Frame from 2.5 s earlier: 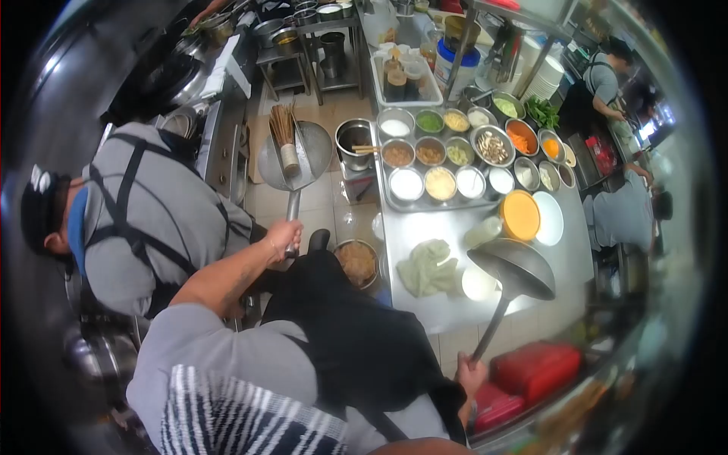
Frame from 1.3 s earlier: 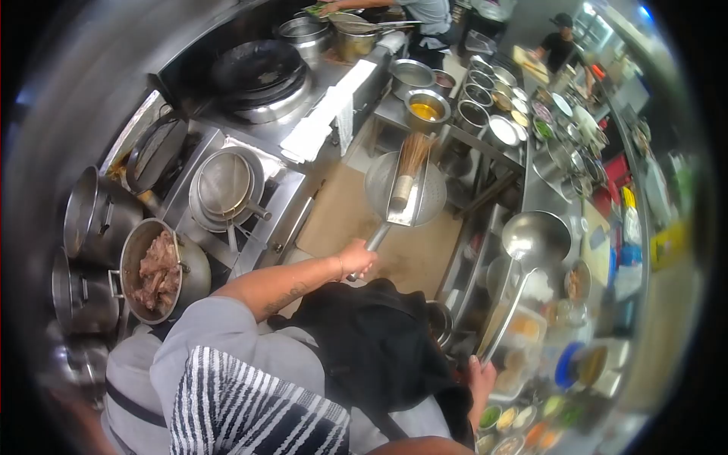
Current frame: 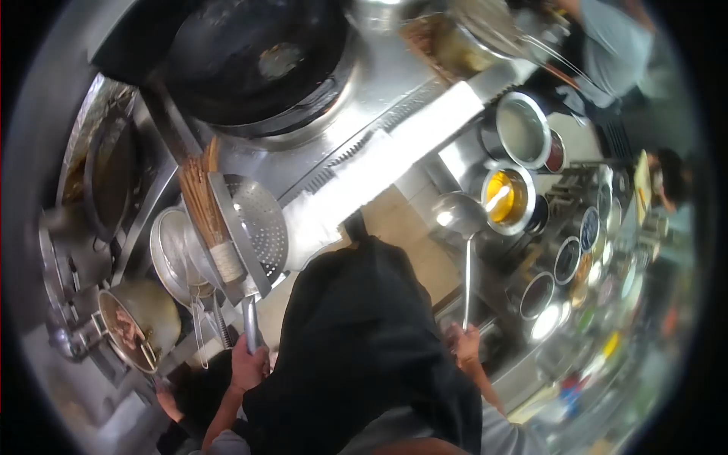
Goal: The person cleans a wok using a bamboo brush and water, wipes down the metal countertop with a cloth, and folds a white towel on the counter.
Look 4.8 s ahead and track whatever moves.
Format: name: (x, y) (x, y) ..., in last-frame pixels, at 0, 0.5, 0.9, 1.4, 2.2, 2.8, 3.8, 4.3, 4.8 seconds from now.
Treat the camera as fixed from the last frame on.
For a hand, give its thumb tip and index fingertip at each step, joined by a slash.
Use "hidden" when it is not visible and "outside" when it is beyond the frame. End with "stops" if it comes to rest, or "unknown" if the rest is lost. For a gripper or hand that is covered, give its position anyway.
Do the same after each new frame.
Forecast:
perforated metal skimmer: (245, 233) (257, 221) (261, 211) (267, 194) (265, 182) stops
bamboo wok brush: (212, 216) (226, 211) (229, 206) (234, 195) (233, 171) stops
long steel ladle: (466, 233) (468, 145) (458, 108) (461, 97) outside outside outside outside outside
steel wok rest bracket: (241, 237) (253, 223) (257, 213) (263, 199) (266, 183) stops
large black wok: (259, 55) (259, 55) (259, 55) (259, 55) (259, 55) (259, 38) (258, 52) stops
left hand: (264, 347)/(259, 344) (281, 327)/(277, 322) (303, 309)/(297, 307) (317, 285)/(313, 285) (267, 262)/(248, 244) (341, 88)/(331, 96) (316, 34)/(305, 32) (298, 45)/(288, 46) (333, 94)/(329, 99)
right hand: (452, 322)/(454, 333) (474, 253)/(485, 265) (485, 209)/(497, 219) (497, 190)/(505, 201) (459, 23)/outside (408, 6)/outside (472, 30)/(440, 15) (424, 1)/outside outside

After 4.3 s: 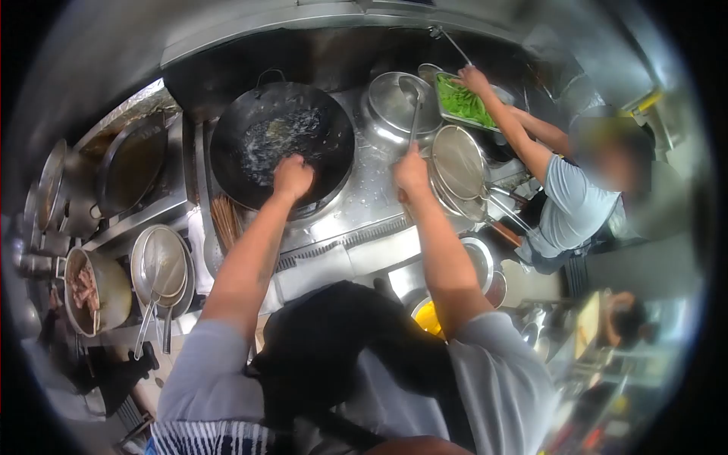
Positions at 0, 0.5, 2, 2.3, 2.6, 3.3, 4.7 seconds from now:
bamboo wok brush: (225, 222) (225, 222) (225, 222) (231, 231) (235, 232) (235, 226) (267, 163)
long steel ladle: (415, 111) (405, 123) (394, 174) (459, 121) (469, 103) (445, 94) (367, 169)
left hand: (307, 166)/(301, 162) (316, 214)/(312, 214) (223, 254)/(223, 261) (238, 249)/(229, 251) (250, 250)/(239, 248) (257, 247)/(241, 244) (306, 234)/(299, 209)
right hand: (406, 162)/(418, 141) (420, 136)/(426, 143) (407, 263)/(413, 239) (420, 202)/(440, 182) (442, 142)/(461, 132) (430, 153)/(444, 131) (286, 168)/(290, 162)

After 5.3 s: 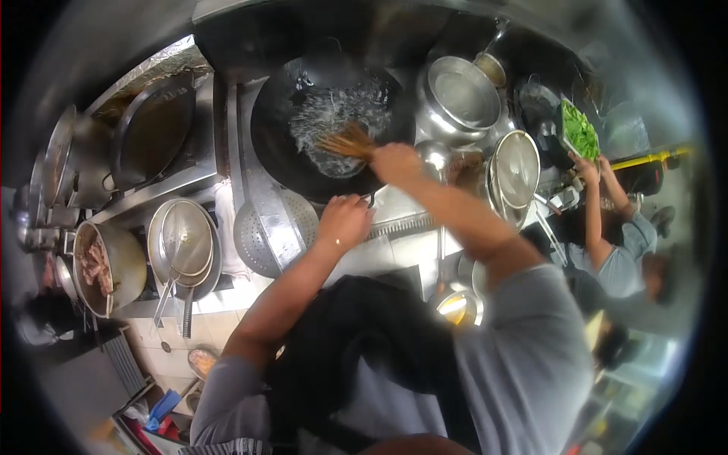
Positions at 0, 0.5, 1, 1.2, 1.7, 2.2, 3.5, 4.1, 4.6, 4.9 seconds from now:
bamboo wok brush: (355, 144) (344, 141) (384, 100) (311, 117) (431, 175) (445, 248) (432, 211) (426, 204) stops
large black wok: (332, 127) (332, 129) (334, 126) (335, 125) (338, 144) (353, 132) (348, 133) (338, 129) stops
left hand: (370, 214)/(364, 209) (376, 202)/(366, 208) (377, 203)/(368, 209) (377, 208)/(369, 205) (385, 240)/(367, 242) (407, 232)/(385, 231) (393, 232)/(373, 231) (385, 205)/(367, 209) (369, 214)/(367, 199) (259, 203)/(249, 196)
right hand: (377, 157)/(379, 156) (364, 149)/(364, 144) (404, 115)/(405, 117) (324, 138)/(325, 131) (464, 219)/(466, 200) (466, 283)/(467, 269) (448, 252)/(455, 233) (444, 278)/(458, 261) (451, 284)/(458, 272) (443, 296)/(449, 279)

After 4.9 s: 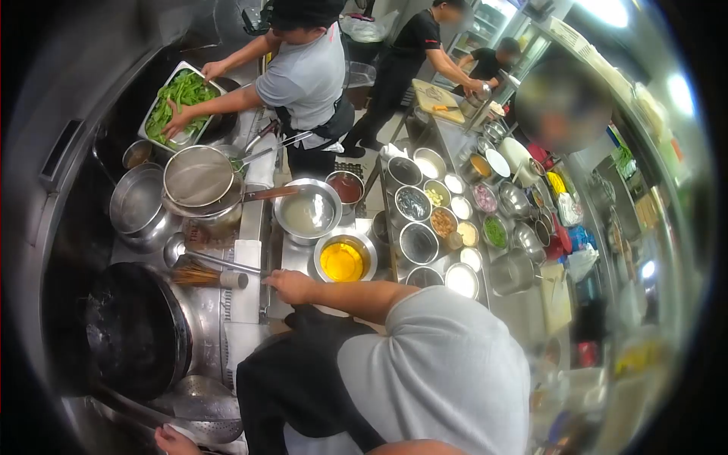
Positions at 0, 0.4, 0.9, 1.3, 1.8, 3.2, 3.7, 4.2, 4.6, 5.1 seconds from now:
steel wok rest bracket: (208, 407) (208, 407) (206, 411) (199, 391) (195, 442) (198, 325) (261, 350) (246, 351) stops
left hand: (162, 419)/(158, 423) (176, 430)/(167, 431) (195, 424)/(191, 424) (200, 392)/(202, 396) (193, 440)/(187, 431) (193, 356)/(188, 367) (260, 374)/(257, 387) (244, 376)/(245, 386) stops
right hand: (282, 292)/(268, 281) (326, 309)/(319, 297) (345, 314)/(335, 305) (318, 303)/(308, 295) (318, 308)/(308, 304) (209, 309)/(189, 267) (263, 332)/(245, 305) (244, 336)/(226, 310) stops

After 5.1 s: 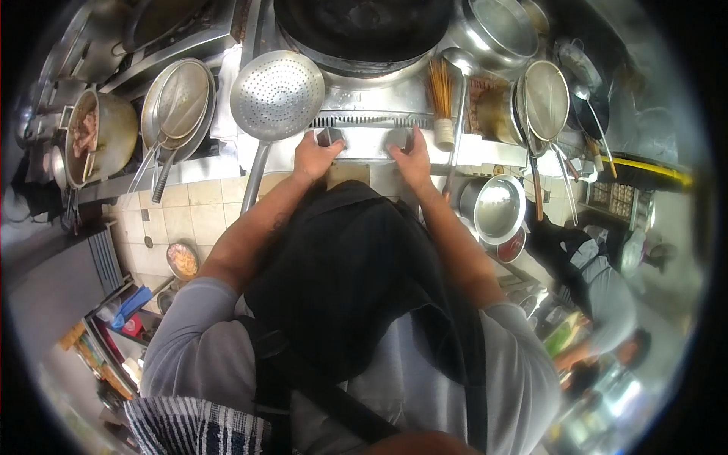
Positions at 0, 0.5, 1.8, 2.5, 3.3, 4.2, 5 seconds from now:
perforated metal skimmer: (278, 96) (278, 96) (278, 96) (278, 96) (278, 96) (273, 94) (289, 108)
bamboo wok brush: (441, 102) (441, 102) (441, 102) (441, 102) (441, 102) (446, 98) (495, 185)
steel wok rest bracket: (364, 142) (364, 145) (362, 154) (361, 159) (355, 153) (359, 142) (359, 142)
left hand: (341, 143)/(322, 138) (342, 143)/(325, 127) (335, 138)/(333, 125) (336, 136)/(334, 123) (335, 132)/(333, 122) (269, 187)/(254, 164) (358, 114)/(367, 86)
right hand: (390, 146)/(416, 126) (391, 144)/(398, 126) (392, 135)/(388, 133) (391, 136)/(390, 136) (388, 131)/(389, 131) (431, 134)/(452, 123) (448, 223)/(464, 209)

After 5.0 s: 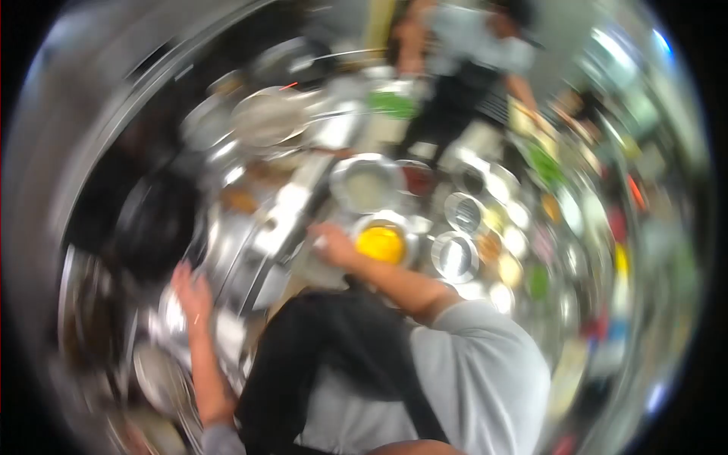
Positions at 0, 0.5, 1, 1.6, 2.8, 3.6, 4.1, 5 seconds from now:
translucent plastic jug: hidden (477, 428) (477, 428) (494, 396) (506, 378) (491, 380) (412, 367) (392, 401)
left hand: (201, 278)/(187, 262) (296, 271)/(295, 282) unknown
right hand: (320, 248)/(314, 230) (402, 380)/(409, 366) (455, 451)/(464, 449) outside/(499, 452) outside outside (424, 407)/(430, 403) (411, 401)/(410, 404)

